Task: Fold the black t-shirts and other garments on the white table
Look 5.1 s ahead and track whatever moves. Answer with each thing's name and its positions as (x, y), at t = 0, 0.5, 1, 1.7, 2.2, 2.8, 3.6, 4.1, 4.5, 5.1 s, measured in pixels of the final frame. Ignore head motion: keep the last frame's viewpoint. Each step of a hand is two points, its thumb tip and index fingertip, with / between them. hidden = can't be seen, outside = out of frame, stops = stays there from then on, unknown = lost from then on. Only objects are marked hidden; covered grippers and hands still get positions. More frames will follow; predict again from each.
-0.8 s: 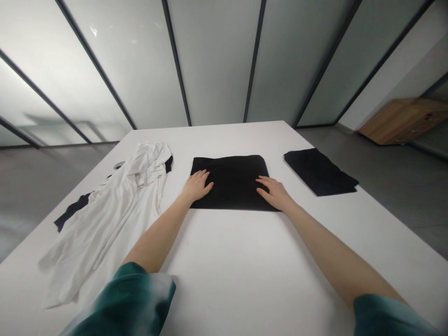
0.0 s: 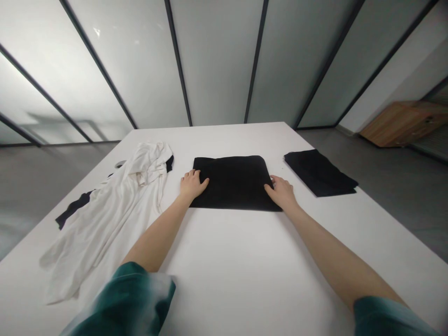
folded black garment: (232, 183) (230, 183) (232, 188) (229, 181) (229, 181) (230, 181) (229, 172) (228, 175) stops
left hand: (207, 179)/(200, 172) (202, 188)/(192, 179) (201, 165)/(203, 151) (220, 211)/(220, 197) (215, 209)/(220, 205) (215, 217)/(221, 204) (204, 155)/(201, 153) (213, 167)/(209, 155) (216, 180)/(213, 173) (203, 173)/(200, 168)
right hand: (266, 184)/(267, 176) (266, 187)/(261, 176) (252, 215)/(243, 214) (246, 204)/(241, 198) (250, 212)/(247, 203) (266, 194)/(259, 185) (251, 157)/(249, 156) (240, 164)/(241, 156) (242, 173)/(245, 167) (254, 170)/(255, 173)

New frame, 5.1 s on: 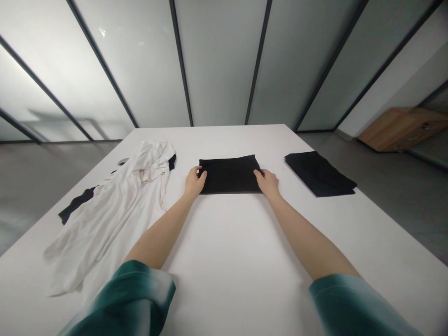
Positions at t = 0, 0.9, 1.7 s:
right hand: (255, 170)/(256, 173) (249, 168)/(245, 169) (251, 169)/(246, 168)

